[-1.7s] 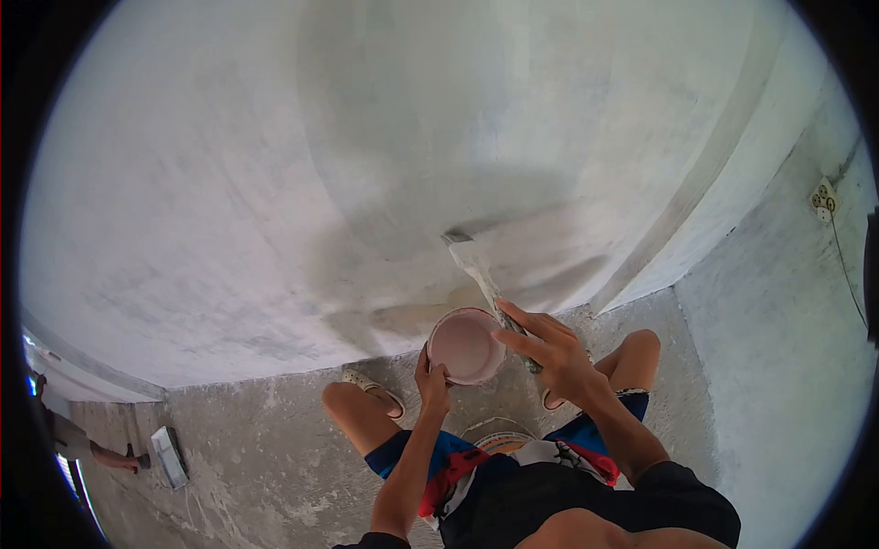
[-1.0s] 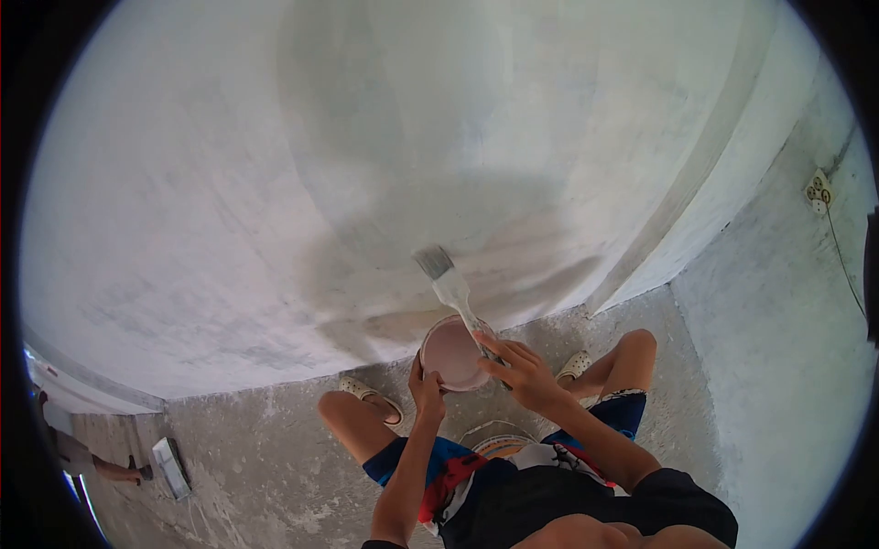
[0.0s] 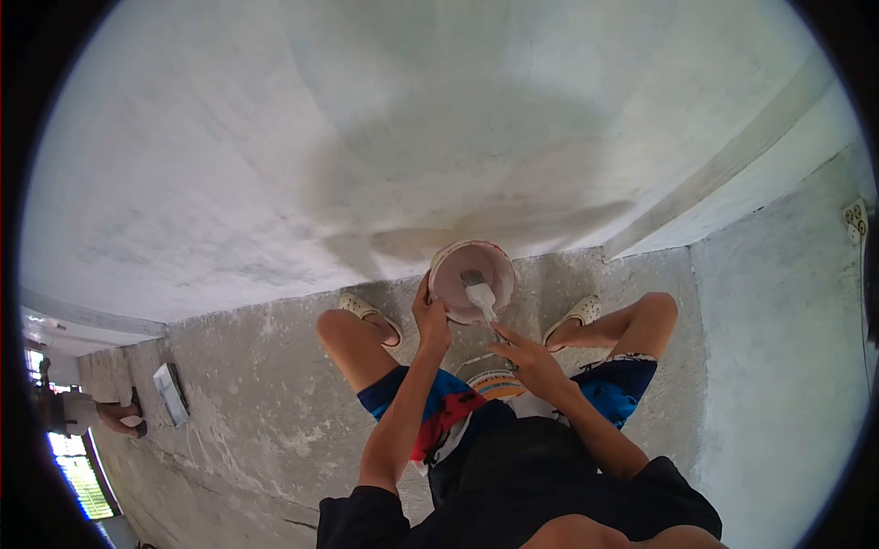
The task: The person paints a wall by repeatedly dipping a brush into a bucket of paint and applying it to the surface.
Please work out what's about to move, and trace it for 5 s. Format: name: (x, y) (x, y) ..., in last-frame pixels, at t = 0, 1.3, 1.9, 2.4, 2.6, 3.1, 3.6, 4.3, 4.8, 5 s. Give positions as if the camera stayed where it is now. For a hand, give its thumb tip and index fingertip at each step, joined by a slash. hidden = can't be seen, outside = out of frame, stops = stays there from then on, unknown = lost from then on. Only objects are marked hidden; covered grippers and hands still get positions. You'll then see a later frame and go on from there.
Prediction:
white paintbrush: (489, 313) (513, 316) (534, 293) (747, 138) (792, 93) (740, 108) (606, 239) (757, 135) (811, 67) (760, 62)
small paint bucket: (471, 281) (460, 283) (466, 278) (500, 275) (508, 280) (514, 296) (521, 301) (514, 299) stops
left hand: (445, 302)/(432, 270) (437, 304)/(420, 271) (441, 298)/(433, 268) (475, 289)/(470, 256) (485, 288)/(480, 260) (490, 303)/(488, 278) (497, 305)/(496, 281) (490, 303)/(487, 278) stops
right hand: (512, 361)/(493, 348) (547, 343)/(542, 332) (555, 336)/(550, 344) (755, 232)/(724, 231) (796, 186)/(764, 178) (745, 182)/(714, 181) (612, 283)/(599, 289) (779, 226)/(745, 205) (837, 178)/(800, 144) (786, 156)/(748, 143)

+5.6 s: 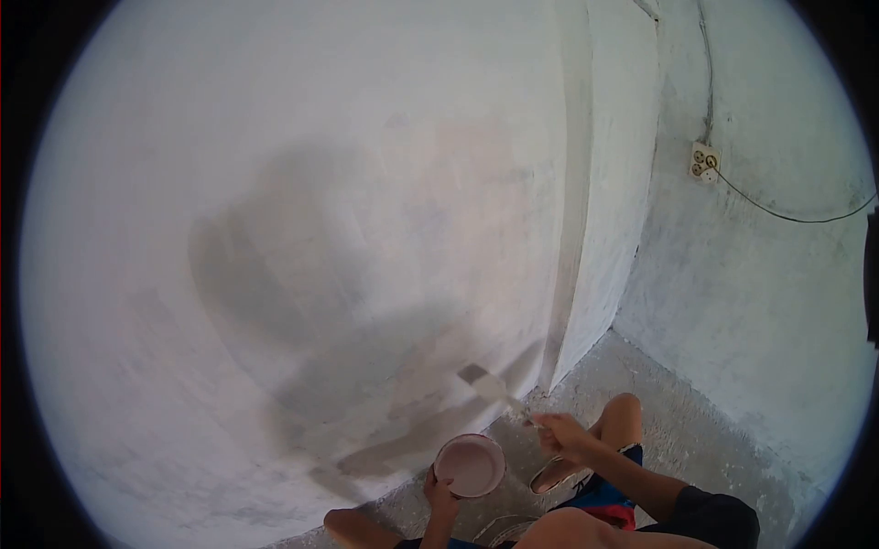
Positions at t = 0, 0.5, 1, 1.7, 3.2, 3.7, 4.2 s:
white paintbrush: (507, 399) (517, 246) (492, 206) (502, 404) (477, 476) (455, 484) (462, 473)
small paint bucket: (470, 465) (466, 465) (466, 465) (464, 469) (436, 468) (430, 471) (422, 469)
left hand: (451, 481)/(440, 460) (450, 481)/(437, 460) (449, 480)/(437, 460) (446, 484)/(434, 465) (420, 478)/(405, 466) (415, 482)/(401, 469) (409, 485)/(391, 475)
right hand: (536, 413)/(526, 424) (576, 296)/(547, 301) (550, 276)/(542, 239) (533, 434)/(524, 416) (521, 491)/(504, 479) (482, 493)/(467, 486) (503, 485)/(499, 476)

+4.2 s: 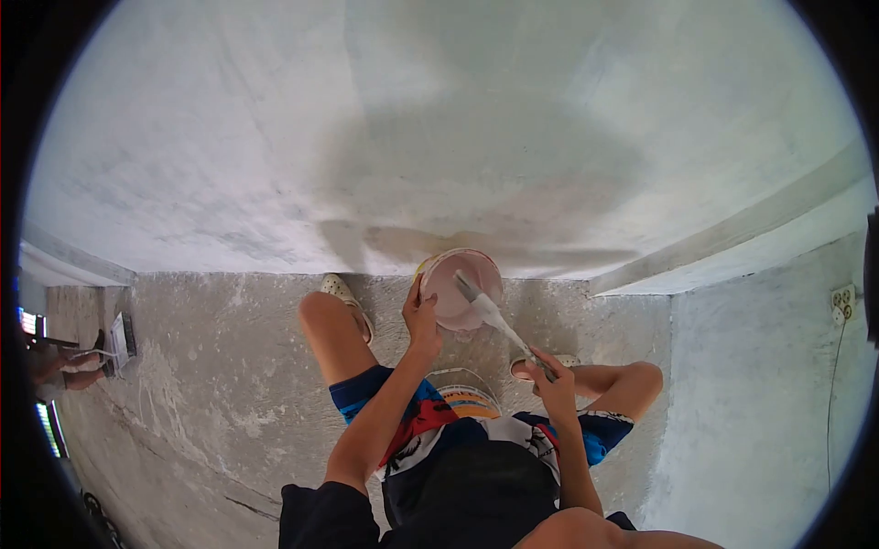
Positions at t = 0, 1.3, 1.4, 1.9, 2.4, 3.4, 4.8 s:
white paintbrush: (500, 324) (472, 274) (489, 266) (612, 277) (538, 273) (525, 274) (457, 341)
small paint bucket: (460, 288) (467, 294) (466, 294) (471, 296) (453, 305) (444, 315) (439, 308)
left hand: (436, 297)/(423, 273) (442, 300)/(431, 277) (443, 299)/(432, 277) (446, 300)/(435, 278) (427, 310)/(417, 288) (419, 318)/(410, 297) (416, 313)/(410, 287)
right hand: (527, 369)/(529, 354) (497, 331)/(502, 311) (506, 326)/(511, 307) (609, 329)/(616, 321) (536, 328)/(555, 311) (529, 328)/(535, 314) (487, 379)/(475, 354)

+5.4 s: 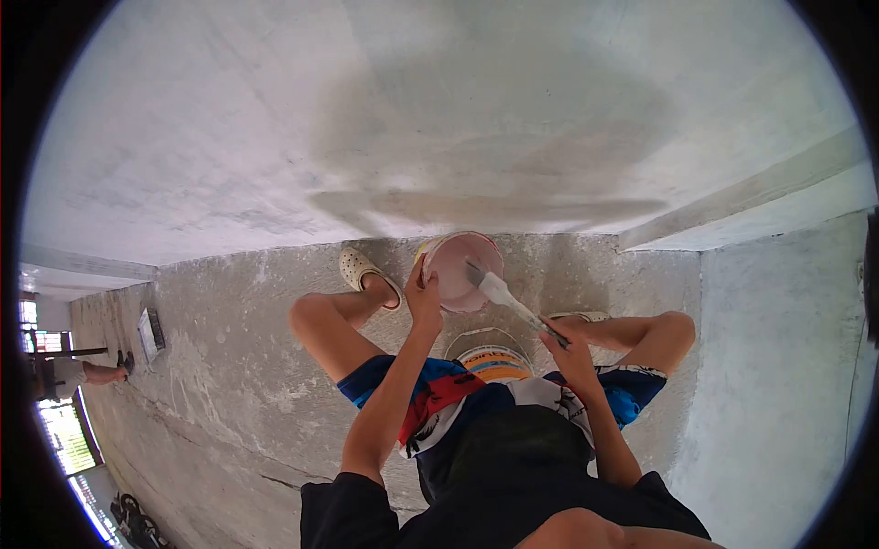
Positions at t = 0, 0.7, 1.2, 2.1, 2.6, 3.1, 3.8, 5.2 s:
white paintbrush: (511, 302) (521, 274) (501, 244) (493, 231) (479, 186) (501, 238) (553, 222) (603, 201)
right hand: (543, 337)/(543, 320) (553, 321)/(539, 327) (523, 282)/(506, 283) (515, 267)/(503, 276) (541, 265)/(508, 265) (529, 277)/(516, 282) (593, 293)/(567, 287) (638, 281)/(607, 272)

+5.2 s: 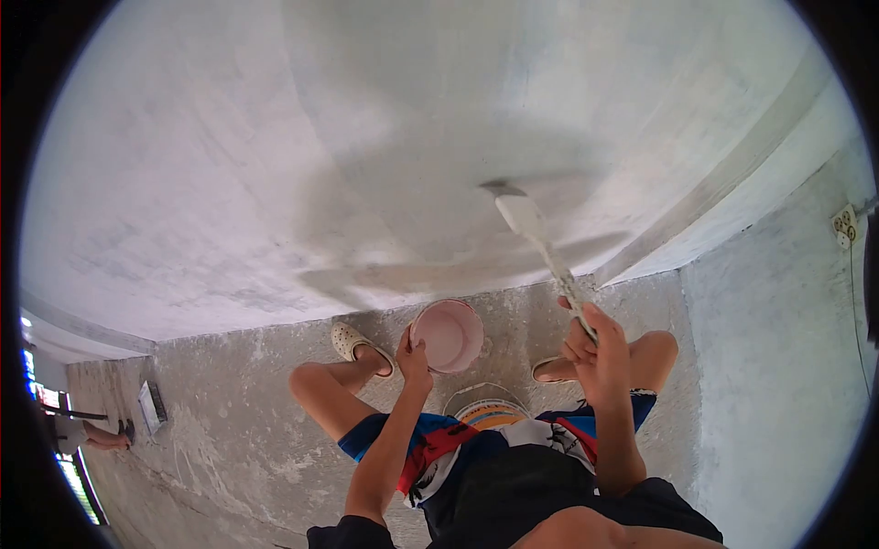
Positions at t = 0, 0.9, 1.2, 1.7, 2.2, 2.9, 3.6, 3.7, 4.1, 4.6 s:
white paintbrush: (543, 246) (500, 291) (493, 345) (486, 351) (489, 348) (501, 347) (536, 283) (542, 273) (580, 245) (521, 305)
small paint bucket: (446, 335) (445, 333) (445, 333) (462, 328) (460, 325) (457, 326) (459, 331) stops
right hand: (586, 308)/(559, 306) (529, 342)/(516, 346) (538, 372)/(534, 374) (512, 365)/(514, 372) (519, 364)/(516, 377) (535, 372)/(531, 382) (561, 317)/(548, 328) (569, 307)/(551, 316) (621, 311)/(594, 310) (544, 330)/(534, 338)

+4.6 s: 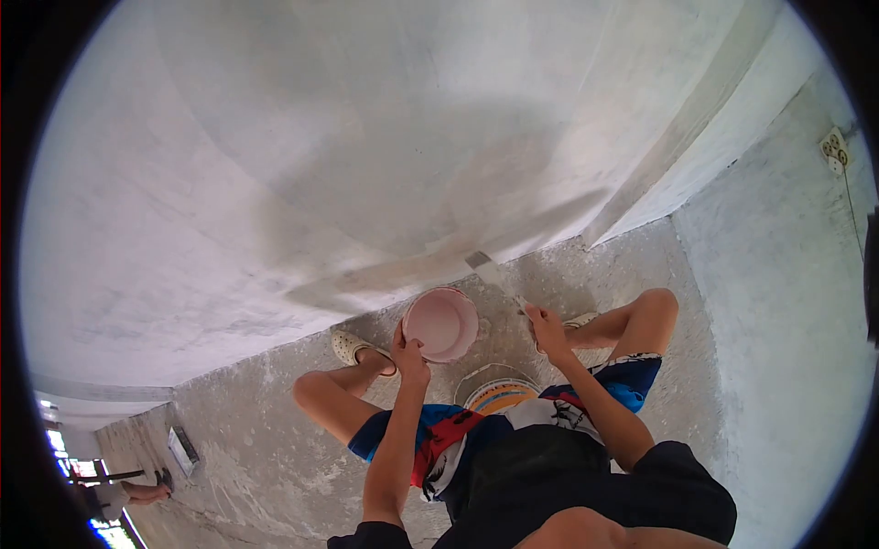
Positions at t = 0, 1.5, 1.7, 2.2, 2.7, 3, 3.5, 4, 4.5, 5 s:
white paintbrush: (501, 284) (555, 212) (551, 240) (492, 325) (485, 338) (490, 337) (496, 331) (506, 324) stops
small paint bucket: (439, 324) (452, 316) (457, 311) (454, 309) (457, 313) (460, 310) (450, 309) (451, 301) (464, 297) (475, 295)
left hand: (421, 344)/(403, 317) (431, 335)/(416, 307) (436, 331)/(420, 302) (433, 333)/(413, 303) (437, 338)/(419, 306) (439, 335)/(423, 303) (432, 331)/(412, 306) (435, 328)/(415, 302) (447, 323)/(429, 297) (455, 320)/(438, 293)
right hand: (529, 306)/(521, 315) (612, 280)/(581, 282) (611, 311)/(583, 309) (530, 347)/(526, 356) (514, 353)/(515, 360) (519, 356)/(519, 363) (532, 355)/(531, 362) (543, 367)/(547, 361) stops

